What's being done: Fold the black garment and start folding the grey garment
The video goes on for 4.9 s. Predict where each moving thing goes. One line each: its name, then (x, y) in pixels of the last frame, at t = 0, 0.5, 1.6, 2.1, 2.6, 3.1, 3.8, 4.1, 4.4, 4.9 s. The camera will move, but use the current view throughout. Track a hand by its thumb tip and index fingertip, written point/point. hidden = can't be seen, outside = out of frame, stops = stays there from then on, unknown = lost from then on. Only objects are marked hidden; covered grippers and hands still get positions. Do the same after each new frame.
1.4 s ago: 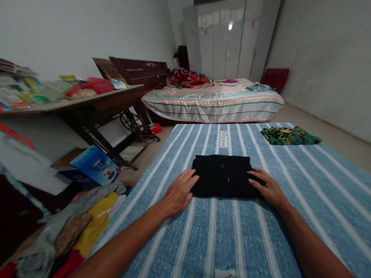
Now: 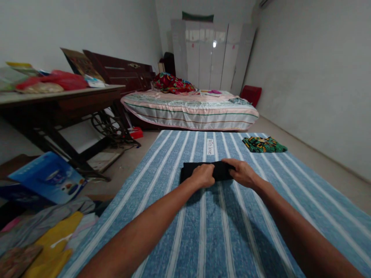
black collared shirt: (212, 171) (205, 173) (218, 231) (221, 226) (221, 226) (221, 226) (212, 231) (213, 231) (213, 231) (216, 230)
left hand: (211, 180)/(215, 175) (206, 163)/(208, 158) (225, 273)/(234, 276) (205, 236)/(202, 217) (203, 239)/(195, 215) (202, 238)/(192, 215) (185, 225)/(187, 217) (195, 212)/(198, 213) (195, 215)/(196, 214) (192, 207)/(195, 211)
right hand: (231, 172)/(221, 162) (230, 172)/(227, 164) (214, 203)/(209, 194) (222, 191)/(220, 178) (242, 236)/(240, 217) (254, 256)/(249, 243) (213, 197)/(222, 201) (210, 197)/(221, 200) (215, 203)/(219, 205) (206, 218)/(204, 220)

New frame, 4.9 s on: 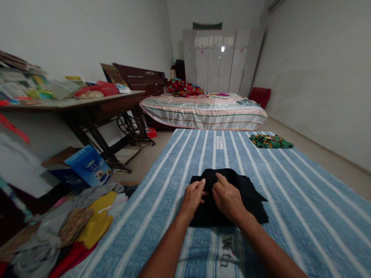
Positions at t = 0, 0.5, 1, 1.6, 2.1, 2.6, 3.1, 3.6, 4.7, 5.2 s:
left hand: (204, 180)/(207, 186) (204, 179)/(201, 181) (202, 180)/(199, 177) (210, 175)/(208, 170) (208, 171)/(209, 168) (210, 168)/(210, 167) (209, 166)/(207, 168) (208, 172)/(209, 167) (208, 173)/(208, 167) (207, 174)/(208, 170)
right hand: (216, 189)/(214, 192) (207, 214)/(201, 217) (235, 183)/(232, 180) (230, 173)/(227, 169) (231, 171)/(228, 172) (218, 174)/(216, 170) (219, 172)/(217, 175) (212, 174)/(209, 168) (213, 172)/(211, 175) (212, 172)/(210, 173)

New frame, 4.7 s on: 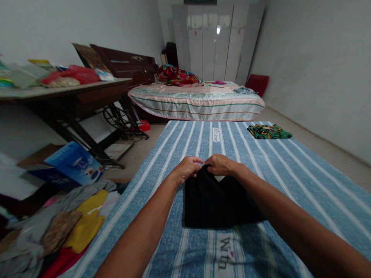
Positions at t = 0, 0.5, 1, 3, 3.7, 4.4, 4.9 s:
left hand: (203, 170)/(204, 163) (203, 171)/(204, 166) (208, 169)/(210, 161) (224, 170)/(228, 166) (226, 168)/(229, 168) (225, 167)/(228, 167) (226, 167)/(227, 165)
right hand: (209, 169)/(207, 172) (208, 168)/(206, 169) (206, 167)/(201, 167) (228, 170)/(227, 165) (245, 178)/(235, 169) (244, 199)/(232, 187) (237, 187)/(232, 187)

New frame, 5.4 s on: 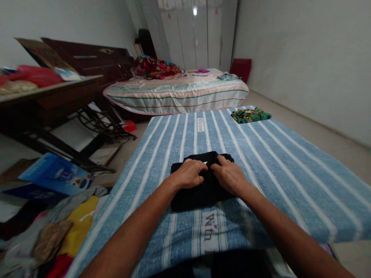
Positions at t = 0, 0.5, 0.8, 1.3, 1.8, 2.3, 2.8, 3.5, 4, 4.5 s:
left hand: (200, 179)/(206, 177) (203, 175)/(205, 176) (204, 175)/(207, 174) (203, 175)/(208, 172) (205, 176)/(209, 171) (202, 176)/(208, 173) (191, 182)/(196, 183) (205, 180)/(205, 180) (203, 175)/(207, 173) (203, 174)/(207, 173)
right hand: (215, 171)/(212, 170) (212, 171)/(212, 171) (216, 173)/(212, 166) (222, 183)/(220, 178) (224, 170)/(221, 172) (223, 170)/(220, 172) (223, 170)/(220, 172) (223, 169)/(220, 172) (222, 170)/(220, 172) (220, 182)/(220, 184)

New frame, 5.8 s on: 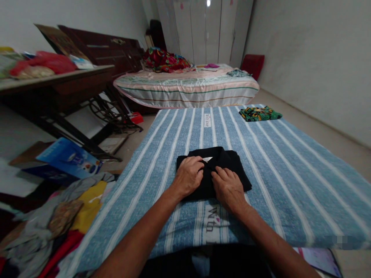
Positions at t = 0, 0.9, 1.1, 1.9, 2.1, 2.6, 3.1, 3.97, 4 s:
left hand: (201, 170)/(205, 168) (198, 190)/(198, 178) (187, 190)/(187, 180) (175, 173)/(177, 167) (178, 169)/(180, 163) (182, 165)/(178, 168) (182, 163)/(178, 167) (186, 173)/(177, 176) (186, 173)/(177, 177)
right hand: (215, 179)/(212, 174) (218, 179)/(214, 173) (232, 174)/(226, 169) (212, 194)/(209, 186) (213, 194)/(210, 187) (212, 192)/(208, 185) (212, 192)/(209, 185) (210, 190)/(207, 182) (211, 190)/(207, 182)

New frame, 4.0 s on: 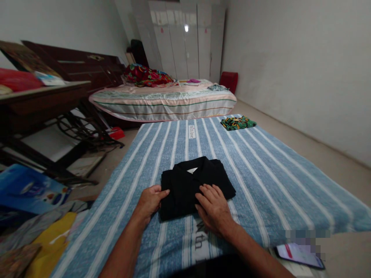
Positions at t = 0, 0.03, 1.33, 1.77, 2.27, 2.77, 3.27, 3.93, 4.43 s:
right hand: (198, 205)/(194, 196) (198, 205)/(194, 196) (228, 187)/(225, 180) (228, 186)/(226, 180) (227, 184)/(227, 178) (225, 182)/(226, 177) (226, 180)/(226, 177) (225, 177)/(226, 175) (221, 173)/(225, 175)

